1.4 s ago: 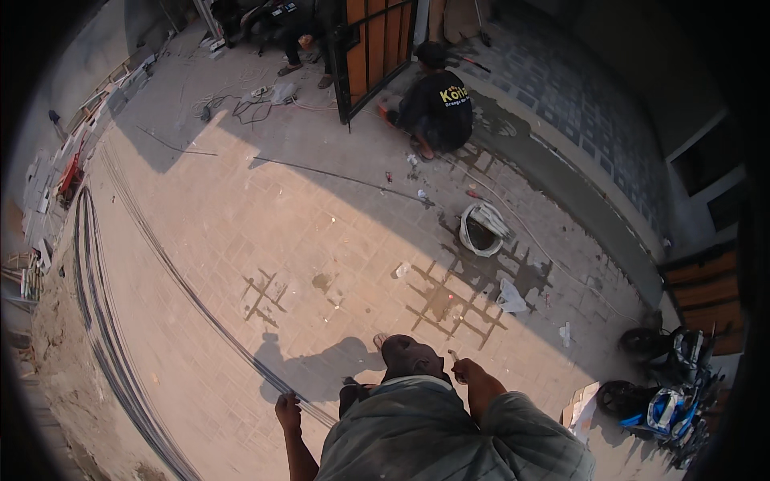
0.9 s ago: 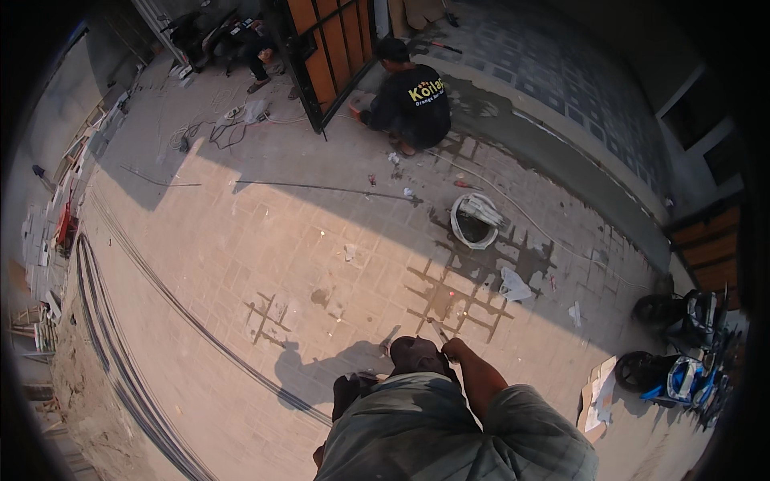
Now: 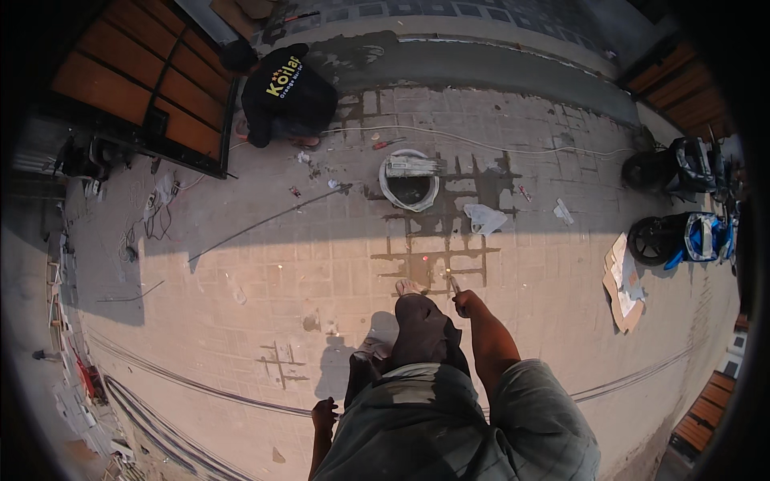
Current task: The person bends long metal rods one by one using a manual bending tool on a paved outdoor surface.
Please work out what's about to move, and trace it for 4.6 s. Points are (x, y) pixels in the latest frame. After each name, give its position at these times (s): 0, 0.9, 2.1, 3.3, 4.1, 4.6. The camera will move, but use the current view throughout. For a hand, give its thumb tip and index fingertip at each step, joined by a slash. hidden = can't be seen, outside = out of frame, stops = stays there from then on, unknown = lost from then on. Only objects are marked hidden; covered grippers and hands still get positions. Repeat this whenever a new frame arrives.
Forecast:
short metal bending tool: (455, 285) (512, 266) hidden hidden hidden hidden
left hand: (329, 395)/(331, 398) (359, 324)/(355, 329) (649, 332)/(644, 329) (704, 355)/(701, 354) (702, 339)/(701, 337) (716, 338)/(714, 337)
right hand: (450, 297)/(453, 302) (501, 395)/(496, 397) (578, 415)/(576, 414) (650, 414)/(647, 412) (682, 384)/(681, 385) (697, 371)/(696, 372)

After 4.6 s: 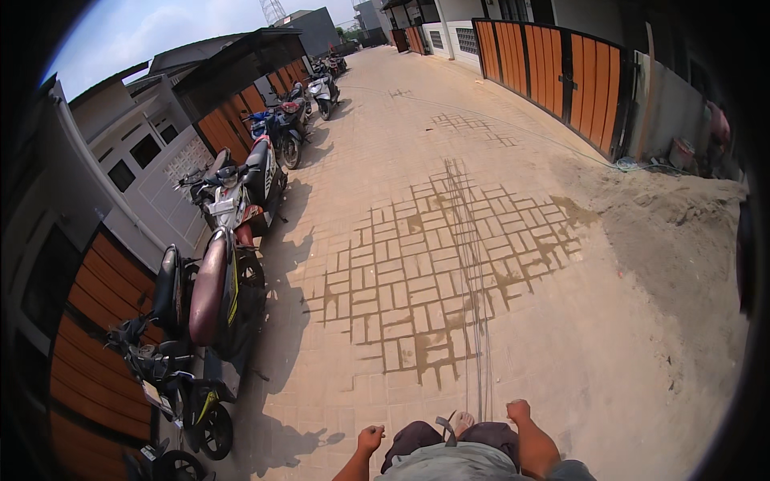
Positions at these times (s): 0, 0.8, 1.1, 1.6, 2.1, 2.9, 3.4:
bundle of long thin metal rods: (480, 343) (480, 343) (480, 343) (480, 343) (480, 343) (463, 231) (462, 241)
left hand: (382, 425)/(381, 430) (377, 215)/(375, 220) (403, 179)/(401, 182) (438, 166)/(443, 165) (464, 205)/(474, 202) (453, 213)/(461, 213) (454, 215)/(459, 216)
right hand: (507, 404)/(509, 410) (495, 293)/(499, 300) (484, 239)/(489, 245) (470, 175)/(471, 179) (425, 188)/(424, 192) stops

